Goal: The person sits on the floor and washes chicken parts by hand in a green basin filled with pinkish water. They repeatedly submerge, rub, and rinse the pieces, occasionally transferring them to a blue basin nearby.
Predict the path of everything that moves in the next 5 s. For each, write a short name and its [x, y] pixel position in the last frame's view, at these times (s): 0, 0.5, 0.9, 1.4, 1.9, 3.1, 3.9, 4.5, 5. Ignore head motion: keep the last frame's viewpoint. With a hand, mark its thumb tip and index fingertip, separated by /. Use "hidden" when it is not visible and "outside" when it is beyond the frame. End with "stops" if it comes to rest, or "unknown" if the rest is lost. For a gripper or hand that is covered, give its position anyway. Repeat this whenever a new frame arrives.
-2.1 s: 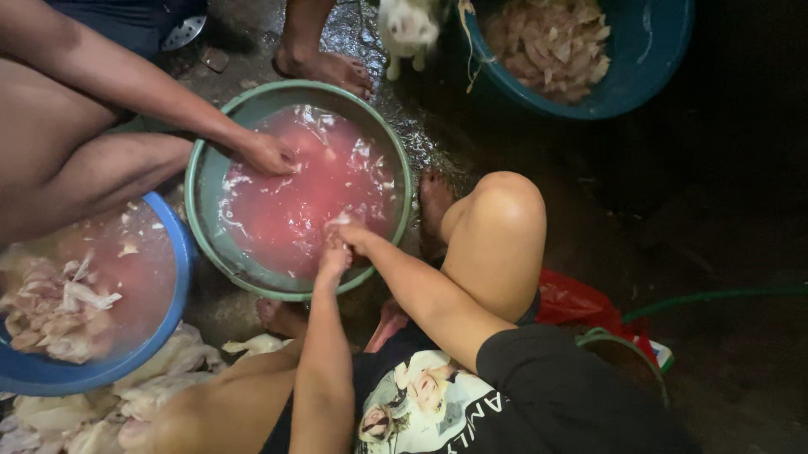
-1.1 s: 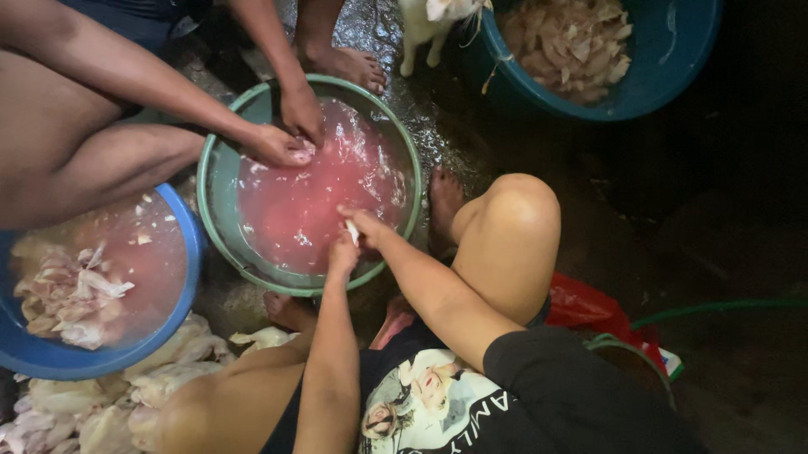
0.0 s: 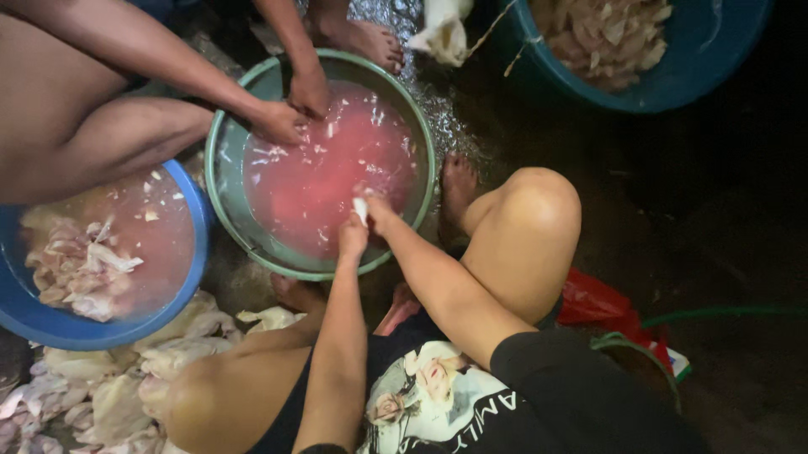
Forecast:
small pale chicken piece: [360, 209] [364, 197] [379, 210] [368, 196] hidden hidden hidden hidden hidden
left hand: [360, 195]/[363, 208] [355, 188]/[370, 206] [377, 195]/[390, 221] [350, 199]/[315, 196] [356, 231]/[354, 224] [292, 209]/[301, 205] [318, 206]/[314, 196] [302, 199]/[312, 194] [306, 198]/[312, 188]
right hand: [346, 172]/[341, 179] [336, 180]/[341, 183] [375, 163]/[364, 180] [357, 175]/[365, 172] [396, 101]/[444, 74] [285, 236]/[279, 198] [311, 207]/[301, 219] [292, 217]/[285, 195] [297, 215]/[287, 194]

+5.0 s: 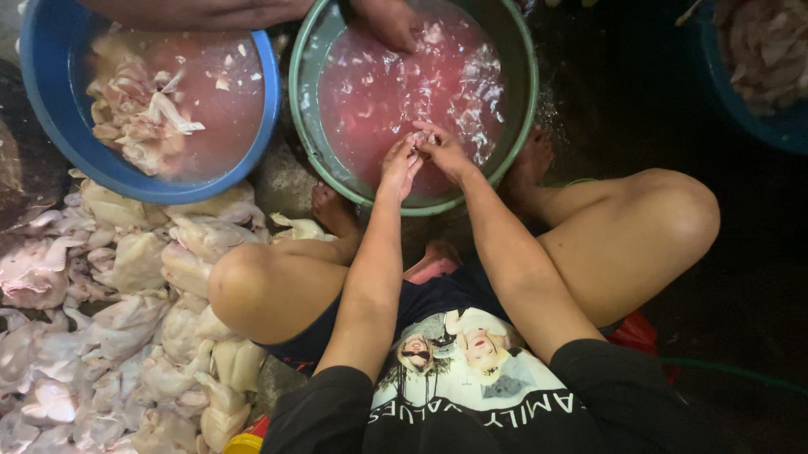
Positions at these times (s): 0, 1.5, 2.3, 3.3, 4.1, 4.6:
pinkish-white chicken piece: [419, 140] [427, 135] [426, 139] [420, 133] [436, 135] [417, 126]
left hand: [415, 119]/[420, 111] [431, 120]/[432, 108] [439, 122]/[436, 112] [425, 108]/[426, 116] [432, 109]/[440, 123] [415, 112]/[419, 110]
right hand: [403, 134]/[398, 108] [419, 111]/[413, 102] [429, 98]/[424, 115] [414, 101]/[394, 106] [466, 90]/[462, 84] [406, 118]/[408, 123]

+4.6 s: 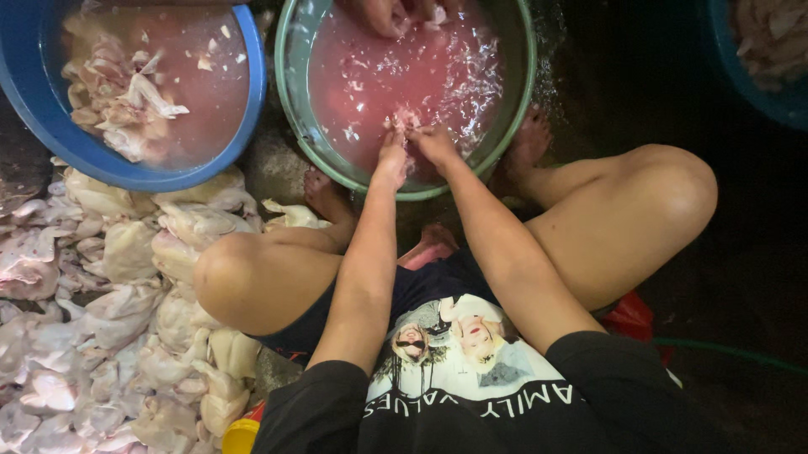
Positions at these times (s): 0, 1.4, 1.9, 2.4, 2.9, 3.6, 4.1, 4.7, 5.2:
pinkish-white chicken piece: [404, 124] [408, 122] [409, 122] [398, 129] [408, 124] [412, 117] [416, 126] [420, 142] [437, 130]
left hand: [402, 109]/[406, 106] [425, 118]/[419, 113] [419, 113]/[410, 116] [409, 112]/[410, 111] [426, 116]/[426, 120] [419, 100]/[423, 99] [413, 109]/[429, 115] [437, 129]/[434, 124] [426, 115]/[438, 132]
right hand: [392, 117]/[395, 121] [410, 115]/[415, 107] [412, 117]/[415, 85] [419, 89]/[446, 61] [399, 102]/[404, 84] [402, 109]/[404, 86] [394, 113]/[392, 99] [399, 114]/[396, 122] [439, 90]/[432, 80]

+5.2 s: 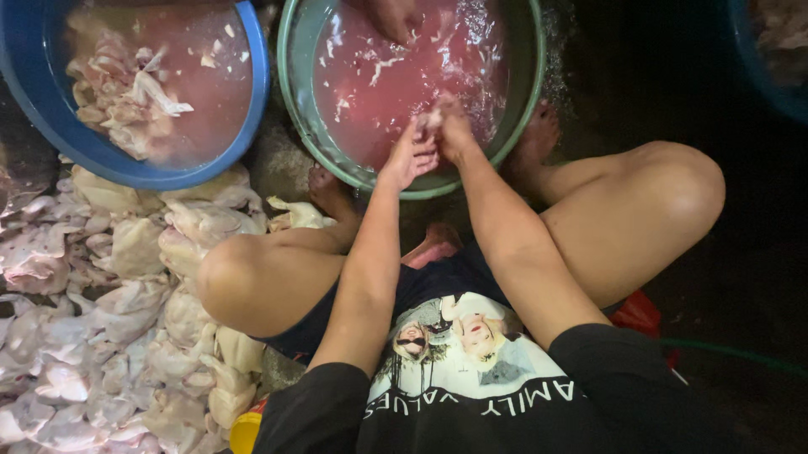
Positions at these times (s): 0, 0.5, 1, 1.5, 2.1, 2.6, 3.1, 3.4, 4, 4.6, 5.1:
pinkish-white chicken piece: [432, 122] [411, 132] [416, 142] [428, 119] [434, 116] [447, 108] [423, 103] outside hidden hidden hidden
left hand: [420, 107]/[433, 125] [420, 109]/[412, 107] [400, 100]/[429, 121] [425, 93]/[432, 91] [432, 88]/[433, 85] [457, 82]/[440, 78] [414, 84]/[419, 90] [436, 98]/[412, 91] [464, 108]/[449, 77] [372, 139]/[365, 127] [316, 109]/[344, 121]
right hand: [433, 82]/[426, 72] [396, 113]/[391, 111] [403, 108]/[392, 114] [421, 83]/[405, 92] [449, 65]/[423, 91] [465, 56]/[452, 83] [426, 91]/[426, 64] outside [416, 17]/outside [351, 148]/[363, 136] [312, 104]/[313, 114]

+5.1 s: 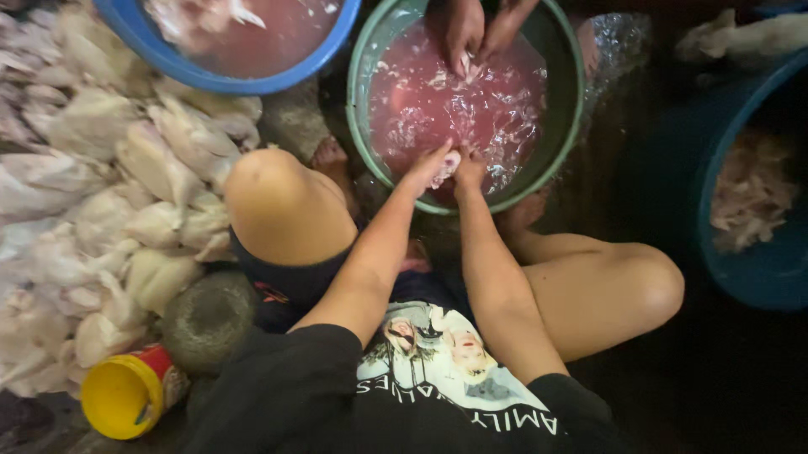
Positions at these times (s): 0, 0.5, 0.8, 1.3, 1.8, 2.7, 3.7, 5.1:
chicken piece with white skin: [446, 168] [419, 168] [438, 164] [450, 166] [456, 165] [473, 160] [472, 163] [486, 187]
left hand: [464, 124]/[471, 146] [425, 120]/[439, 144] [461, 145]/[468, 147] [457, 153]/[431, 130] [471, 163]/[459, 145] [488, 159]/[476, 140] [494, 166]/[484, 141] [514, 169]/[511, 167]
right hand: [459, 118]/[448, 125] [438, 123]/[429, 122] [439, 148]/[435, 140] [464, 148]/[445, 138] [478, 145]/[469, 143] [481, 143]/[474, 137] [496, 139]/[480, 137] [503, 143]/[492, 147]

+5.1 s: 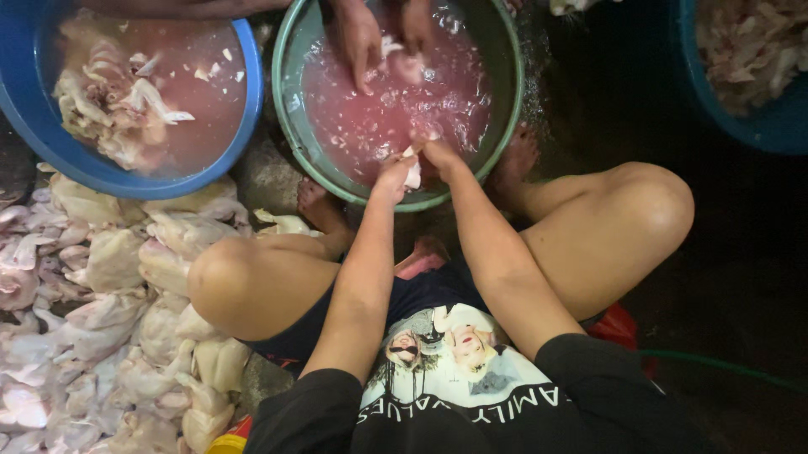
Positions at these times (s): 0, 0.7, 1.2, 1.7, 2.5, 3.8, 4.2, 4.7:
chicken piece with white skin: [410, 169] [406, 175] [411, 163] [401, 158] [397, 135] [392, 119] [397, 109] [384, 120]
left hand: [428, 139]/[427, 138] [407, 136]/[412, 138] [415, 131]/[422, 134] [406, 115]/[406, 119] [393, 110]/[395, 114] [389, 93]/[399, 98] [390, 91]/[396, 103] [382, 85]/[387, 88]
right hand: [401, 122]/[400, 128] [377, 127]/[364, 143] [402, 115]/[383, 128] [398, 101]/[369, 120] [429, 105]/[416, 101] [444, 86]/[430, 86] [483, 60]/[460, 81] [423, 89]/[406, 96]

